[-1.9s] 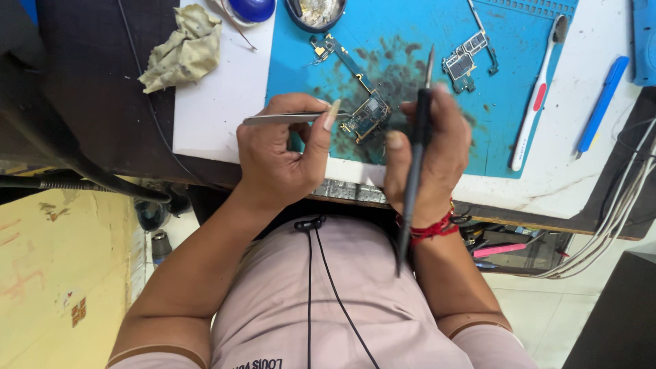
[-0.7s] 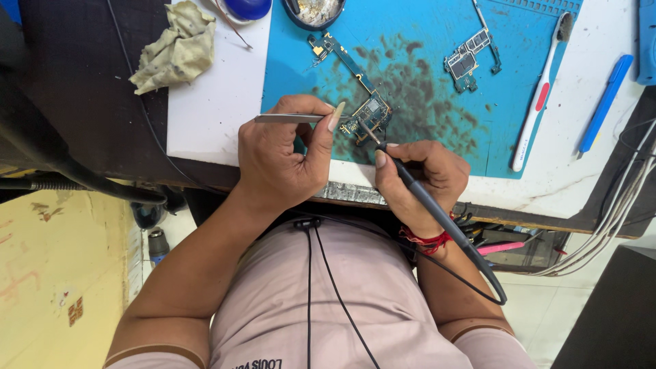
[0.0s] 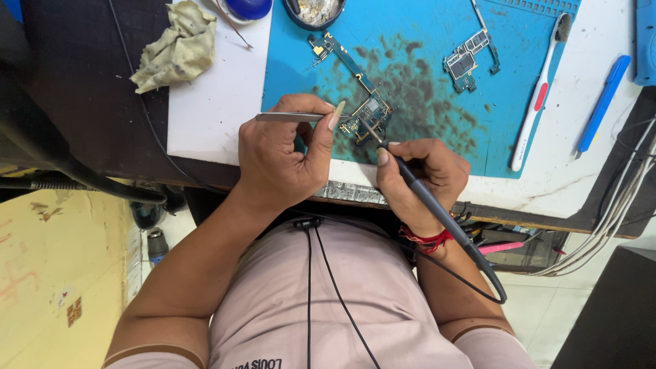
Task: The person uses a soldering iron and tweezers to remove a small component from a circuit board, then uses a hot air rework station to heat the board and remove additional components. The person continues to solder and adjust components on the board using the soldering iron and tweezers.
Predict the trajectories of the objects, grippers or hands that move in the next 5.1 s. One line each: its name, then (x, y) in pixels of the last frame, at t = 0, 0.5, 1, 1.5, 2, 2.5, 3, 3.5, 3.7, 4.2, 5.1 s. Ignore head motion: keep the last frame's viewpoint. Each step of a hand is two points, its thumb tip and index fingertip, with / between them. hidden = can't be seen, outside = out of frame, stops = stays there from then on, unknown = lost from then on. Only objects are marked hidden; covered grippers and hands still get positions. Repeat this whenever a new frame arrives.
black soldering iron: (423, 195) (423, 195) (423, 195) (423, 195) (423, 194) (410, 170) (391, 174) (385, 170) (410, 170) (434, 189) (431, 187)
metal tweezers: (303, 117) (303, 118) (303, 119) (304, 119) (303, 117) (302, 116) (274, 107) (274, 105) (287, 109) (303, 114) (304, 114)
L-shaped blue-green circuit board with gold trim: (371, 110) (371, 110) (371, 110) (371, 110) (371, 110) (370, 112) (365, 123) (361, 129) stops
left hand: (332, 114)/(326, 113) (332, 114)/(325, 111) (333, 115)/(326, 112) (333, 115)/(326, 113) (333, 114)/(325, 111) (332, 112)/(325, 109) (309, 103)/(298, 97) (308, 101)/(296, 93) (320, 105)/(312, 100) (334, 112)/(326, 109) (335, 113)/(328, 111)
right hand: (384, 150)/(397, 149) (386, 150)/(397, 151) (386, 150)/(397, 151) (384, 150)/(395, 151) (384, 152)/(395, 151) (391, 142)/(405, 107) (363, 147)/(383, 113) (347, 149)/(380, 114) (385, 153)/(419, 120) (393, 147)/(403, 146) (391, 147)/(401, 144)

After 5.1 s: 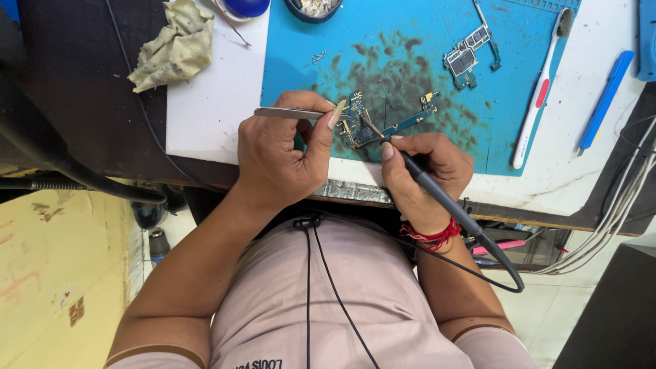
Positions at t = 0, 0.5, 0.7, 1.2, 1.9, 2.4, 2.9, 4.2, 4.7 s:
black soldering iron: (430, 187) (429, 186) (428, 186) (429, 189) (441, 188) (412, 187) (416, 176) (442, 179) (436, 180)
L-shaped blue-green circuit board with gold trim: (363, 129) (363, 129) (363, 129) (363, 129) (363, 129) (371, 131) (380, 123) (360, 111) (360, 111)
right hand: (390, 146)/(399, 144) (390, 145)/(399, 143) (388, 145)/(399, 144) (390, 147)/(398, 146) (414, 141)/(419, 120) (390, 151)/(394, 132) (398, 146)/(406, 113) (402, 137)/(414, 134) (397, 141)/(411, 143)

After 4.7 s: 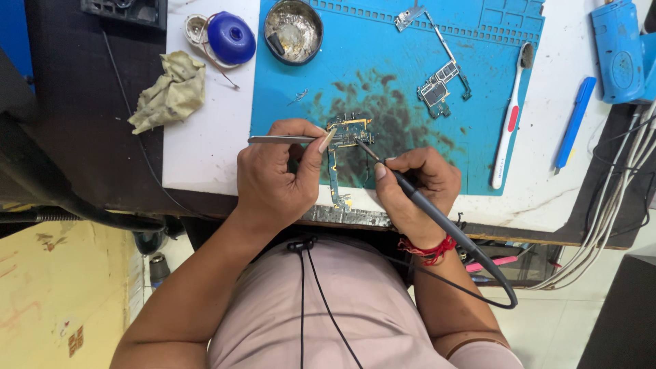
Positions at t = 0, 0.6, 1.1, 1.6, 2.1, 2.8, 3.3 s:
metal tweezers: (293, 139) (293, 141) (373, 50) (323, 112) (287, 158) (268, 154) (301, 164)
left hand: (324, 138)/(315, 135) (324, 139)/(315, 135) (369, 47)/(352, 51) (347, 24)/(335, 34) (320, 135)/(309, 96) (308, 143)/(306, 120) (330, 148)/(327, 137)

